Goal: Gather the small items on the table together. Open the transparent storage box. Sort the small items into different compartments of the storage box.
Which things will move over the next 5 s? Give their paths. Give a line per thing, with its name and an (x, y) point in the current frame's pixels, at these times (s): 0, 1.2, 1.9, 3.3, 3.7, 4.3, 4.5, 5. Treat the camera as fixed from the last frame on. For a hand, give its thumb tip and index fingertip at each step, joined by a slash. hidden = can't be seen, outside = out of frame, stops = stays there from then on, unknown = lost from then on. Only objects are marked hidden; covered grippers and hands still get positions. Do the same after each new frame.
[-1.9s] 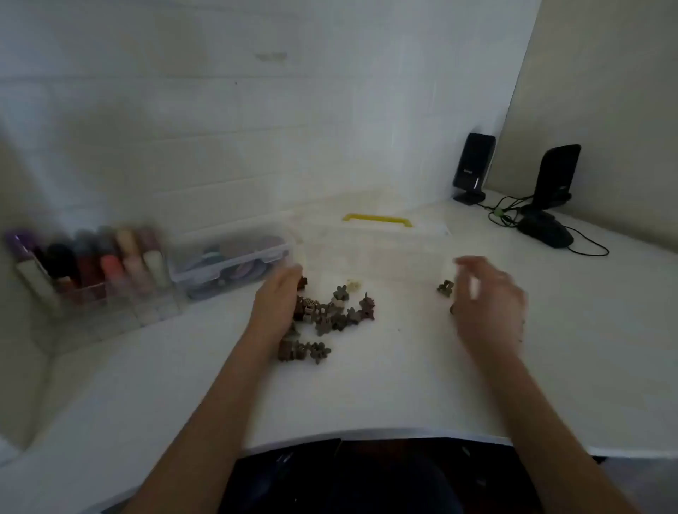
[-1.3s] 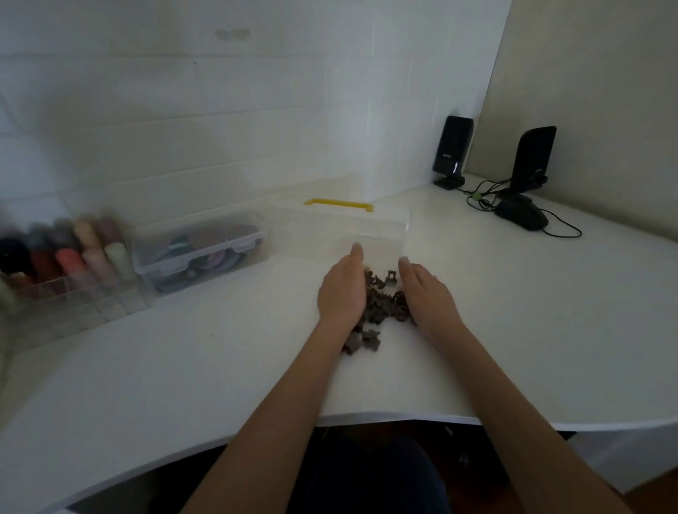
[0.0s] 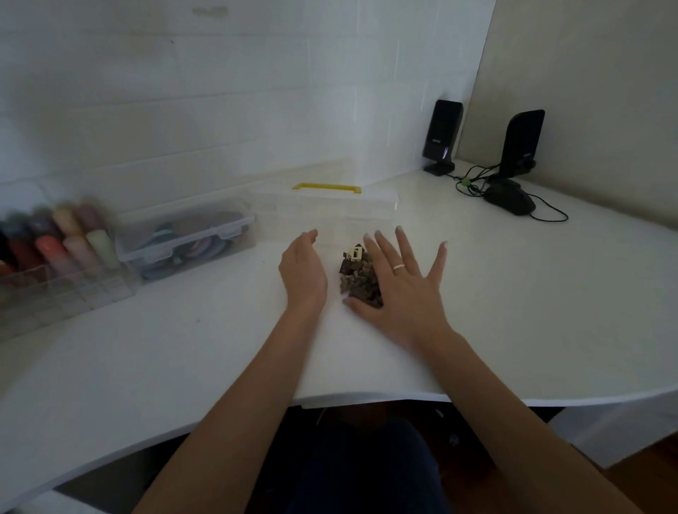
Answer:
clear storage box with yellow handle: (323, 212) (282, 196) (249, 244) (292, 219) (292, 217) stops
pile of small hair clips: (362, 278) (370, 289) stops
dark brown square hair clip: hidden hidden hidden (348, 252) (339, 221) (358, 193) (362, 205) (331, 218)
left hand: (303, 238)/(319, 229) (247, 202)/(182, 167) (180, 267)/(170, 227) (238, 253)/(235, 203) (235, 251)/(233, 201) (229, 228)/(233, 198) stops
right hand: (343, 294)/(367, 234) (363, 189)/(358, 169) (324, 188)/(318, 188) (358, 254)/(346, 252) (355, 240)/(349, 220) (373, 209)/(378, 204) (374, 222)/(372, 221) (353, 250)/(345, 246)

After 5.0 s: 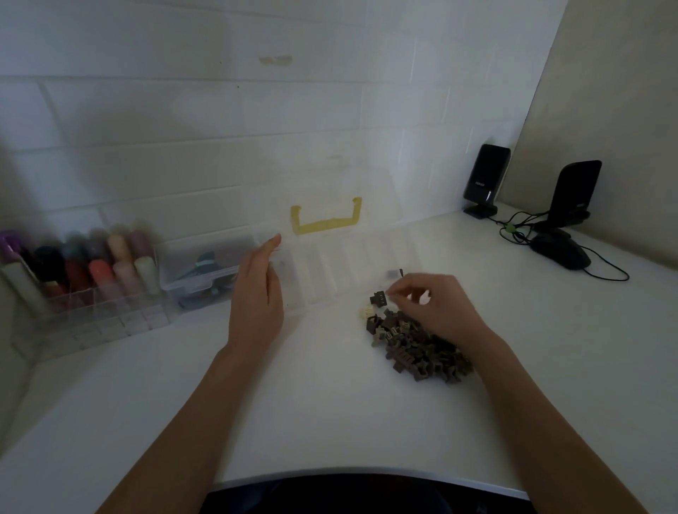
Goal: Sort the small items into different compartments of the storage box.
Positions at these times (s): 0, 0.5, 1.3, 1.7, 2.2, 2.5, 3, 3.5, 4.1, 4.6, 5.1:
clear storage box with yellow handle: (337, 258) (327, 252) (320, 257) (318, 261) (317, 262) (316, 265) (320, 263) (319, 269) (328, 267) (319, 266) (320, 266)
dark brown square hair clip: (378, 299) (382, 300) (396, 273) (391, 277) stops
cream square hair clip: (367, 314) (367, 314) (367, 314) (367, 314) (362, 304) (391, 275) (393, 282) stops
dark brown square hair clip: hidden hidden (375, 322) (375, 322) (375, 322) (375, 322) (375, 322) (375, 322) (377, 325) (373, 304) (403, 262)
left hand: (267, 266)/(276, 236) (261, 267)/(266, 233) (245, 264)/(256, 238) (245, 264)/(255, 240) (244, 264)/(255, 241) (240, 258)/(249, 241) (243, 266)/(256, 243) (259, 261)/(260, 247) (262, 269)/(256, 238) (255, 267)/(237, 228) (246, 276)/(248, 227)
right hand: (394, 297)/(386, 293) (380, 296)/(375, 294) (401, 280)/(389, 272) (373, 308)/(362, 300) (357, 311)/(354, 305) (386, 273)/(391, 274) (399, 259)/(397, 249) (369, 299)/(353, 287) (367, 313)/(359, 310) (376, 297)/(366, 282) (402, 261)/(409, 254)

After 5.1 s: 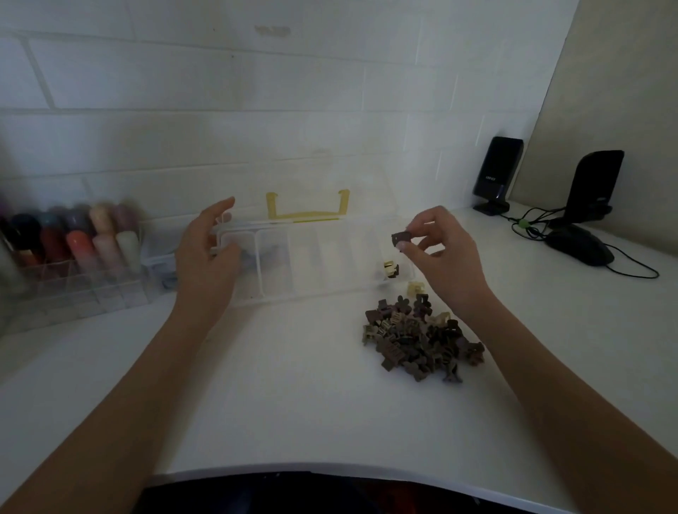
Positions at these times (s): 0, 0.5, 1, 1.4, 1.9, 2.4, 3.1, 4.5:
dark brown square hair clip: (402, 240) (374, 265) (374, 265) (374, 265) (374, 265) (374, 265) (374, 265) hidden
brown square hair clip: (374, 316) (374, 316) (372, 315) (364, 295) (344, 321) (395, 243) (388, 262) (388, 262)
left hand: (230, 252)/(235, 199) (234, 239)/(238, 208) (234, 237)/(238, 207) (235, 234)/(237, 206) (238, 232)/(237, 204) (247, 236)/(237, 206) stops
right hand: (401, 241)/(409, 233) (381, 276)/(382, 284) (357, 314)/(362, 312) (365, 278)/(367, 284) (336, 326)/(330, 315) (402, 246)/(396, 240) (424, 261)/(401, 261) (367, 305)/(381, 301)

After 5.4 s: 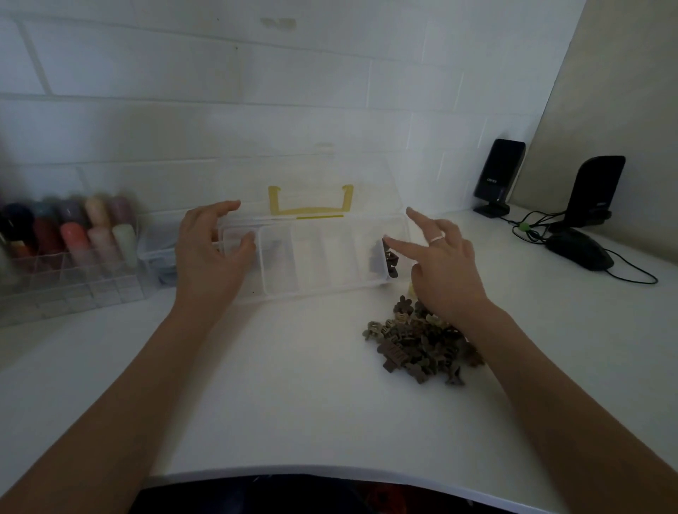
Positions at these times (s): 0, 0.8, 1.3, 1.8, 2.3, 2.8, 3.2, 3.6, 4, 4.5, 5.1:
brown flower hair clip: (404, 306) (402, 305) (358, 248) (365, 275) stops
tan flower hair clip: hidden hidden (388, 314) (383, 315) (377, 299) (377, 256) (363, 270) stops
gray-brown flower hair clip: (373, 332) (373, 332) (373, 332) (373, 332) (373, 332) (373, 332) (373, 332) (373, 332) (364, 325) (369, 276) (362, 261)
right hand: (425, 265)/(387, 239) (389, 301)/(395, 306) (376, 259)/(367, 225) (372, 316)/(372, 311) (369, 302)/(378, 297) (386, 263)/(387, 260) (386, 264)/(368, 264) (376, 316)/(381, 314) (363, 322)/(364, 320) (374, 269)/(368, 265) (374, 273)/(376, 284)

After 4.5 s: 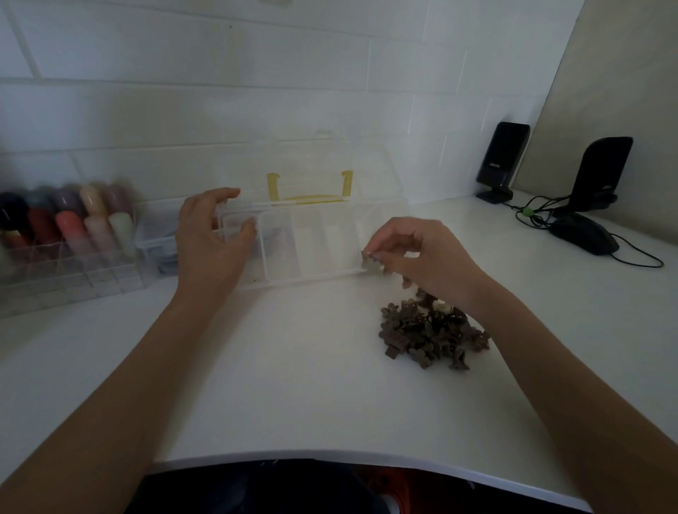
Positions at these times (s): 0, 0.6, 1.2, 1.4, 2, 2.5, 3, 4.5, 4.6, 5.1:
pile of small hair clips: (430, 331) (430, 331) (430, 331) (430, 331) (430, 331) (430, 331) (430, 331) (420, 329) (413, 334) (364, 340)
gray-brown flower hair clip: (372, 262) (364, 247) (364, 247) (364, 247) hidden hidden hidden hidden hidden hidden
tan flower hair clip: (390, 312) (390, 312) (380, 286) (375, 253) (368, 242) (368, 247) (368, 247) hidden hidden hidden
cream flower hair clip: hidden hidden hidden hidden hidden hidden hidden (404, 286) (393, 287) (329, 293)
right hand: (377, 254)/(370, 250) (377, 259)/(379, 270) (367, 277)/(376, 282) (371, 262)/(373, 249) (371, 257)/(360, 225) (366, 260)/(364, 232) (382, 279)/(418, 283) (419, 272)/(408, 275) (402, 276)/(395, 274) (337, 284)/(338, 286)

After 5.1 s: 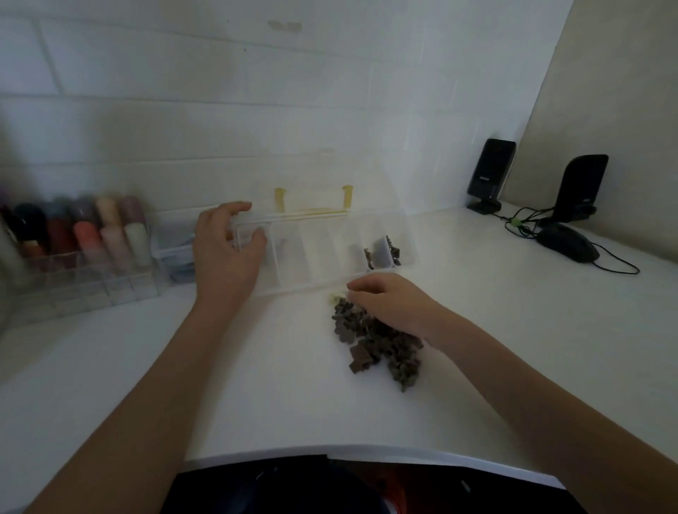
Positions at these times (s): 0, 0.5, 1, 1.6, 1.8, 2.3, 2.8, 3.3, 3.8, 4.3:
cream flower hair clip: (338, 300) (336, 301) (346, 291) (402, 228) (384, 242) (380, 274) (380, 265) stops
right hand: (347, 290)/(345, 293) (331, 309)/(328, 292) (342, 300)/(331, 287) (397, 234)/(417, 221) (387, 252)/(386, 247) (400, 270)/(378, 277) (406, 267)/(378, 237) (354, 288)/(346, 282) (336, 299)/(336, 281) (354, 289)/(358, 293)

